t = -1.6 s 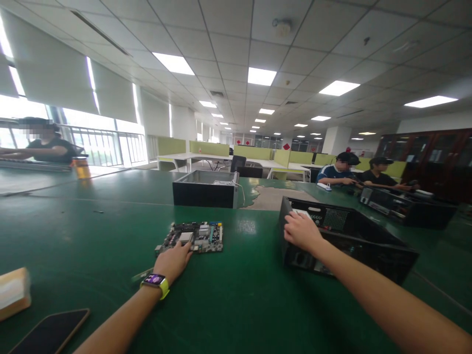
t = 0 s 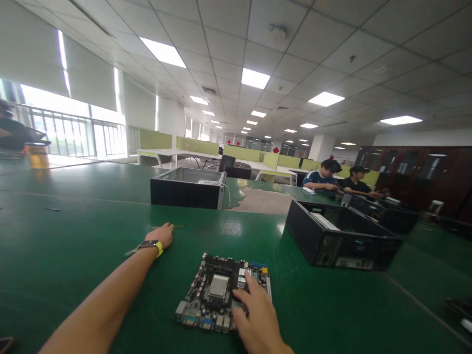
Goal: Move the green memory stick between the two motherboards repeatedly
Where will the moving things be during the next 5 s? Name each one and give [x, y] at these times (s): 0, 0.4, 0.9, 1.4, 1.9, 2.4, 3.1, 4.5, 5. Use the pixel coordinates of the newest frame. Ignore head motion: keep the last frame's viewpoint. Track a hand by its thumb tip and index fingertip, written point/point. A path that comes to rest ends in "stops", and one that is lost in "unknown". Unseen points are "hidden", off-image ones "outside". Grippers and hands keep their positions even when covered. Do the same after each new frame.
small dark motherboard: [225, 293] [225, 293] [225, 296] [222, 314] stops
green memory stick: [167, 227] [172, 224] [189, 240] [223, 269] stops
right hand: [240, 308]/[234, 293] [241, 309]/[233, 292] [241, 314]/[232, 297] [241, 277]/[240, 260] [240, 270]/[235, 268] [242, 270]/[238, 262] stops

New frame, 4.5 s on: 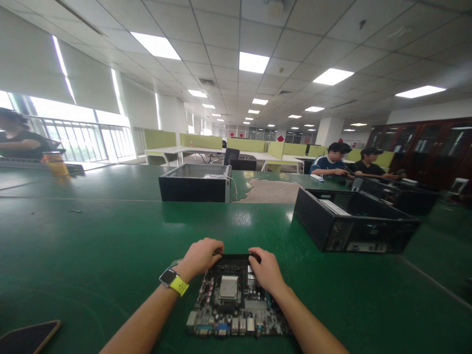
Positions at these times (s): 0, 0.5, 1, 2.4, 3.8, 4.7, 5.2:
black computer case with teal fan: [353, 219] [353, 219] [353, 219] [353, 219] [336, 240] [269, 303] [269, 303]
small dark motherboard: [237, 298] [237, 298] [237, 298] [237, 298] [160, 236] [152, 243] [152, 243]
green memory stick: [235, 258] [235, 258] [234, 258] [238, 257] [147, 222] [139, 229] [139, 229]
left hand: [219, 257]/[220, 257] [219, 256]/[222, 254] [216, 255]/[218, 256] [235, 268]/[233, 261] [190, 230]/[186, 227] [250, 275]/[254, 269] [249, 276]/[254, 271]
right hand: [252, 258]/[248, 251] [252, 258]/[248, 251] [251, 258]/[247, 252] [251, 257]/[248, 249] [302, 241]/[310, 228] [277, 268]/[273, 262] [272, 261]/[272, 256]

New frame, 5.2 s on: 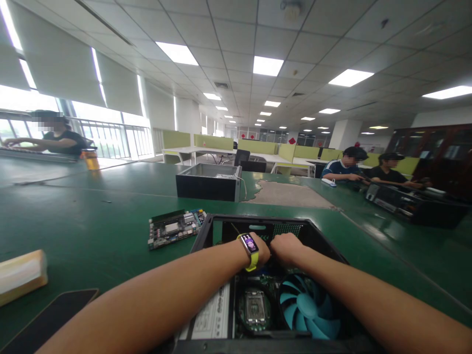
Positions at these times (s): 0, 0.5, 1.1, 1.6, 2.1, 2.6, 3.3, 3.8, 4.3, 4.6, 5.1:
black computer case with teal fan: [271, 293] [271, 293] [271, 293] [271, 293] [271, 293] [281, 293] [344, 237] [354, 228] stops
small dark motherboard: [176, 229] [176, 229] [176, 229] [176, 229] [176, 227] [178, 227] [179, 227] [200, 240] [228, 275] [250, 303] [251, 302]
green memory stick: [167, 215] [167, 215] [167, 215] [167, 215] [166, 216] [168, 216] [165, 216] [188, 226] [221, 248] [247, 265] [245, 265]
left hand: [255, 270]/[259, 266] [252, 272]/[259, 265] [248, 279]/[258, 267] [230, 193]/[225, 193] [187, 237]/[184, 235] [184, 238]/[184, 234] [181, 238]/[183, 234] [198, 257]/[202, 254] unknown
right hand: [277, 258]/[277, 254] [279, 262]/[278, 256] [283, 267]/[279, 256] [273, 248]/[280, 242] unknown

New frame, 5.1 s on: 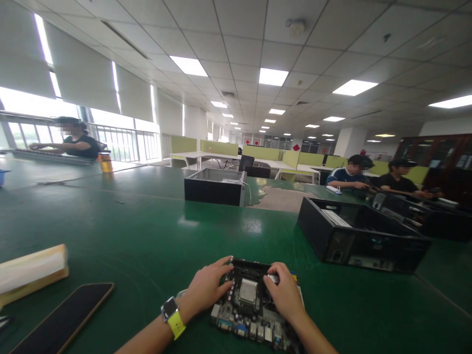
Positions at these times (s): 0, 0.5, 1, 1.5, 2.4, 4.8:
green memory stick: [251, 265] [252, 264] [252, 264] [252, 264] [252, 264] [176, 212]
left hand: [230, 284]/[236, 268] [230, 286]/[235, 260] [230, 285]/[235, 260] [231, 285]/[235, 260] [230, 285]/[235, 258] [275, 257]/[274, 248]
right hand: [270, 276]/[270, 273] [269, 275]/[267, 265] [267, 274]/[268, 263] [267, 276]/[266, 265] [268, 274]/[267, 265] [281, 266]/[287, 264]

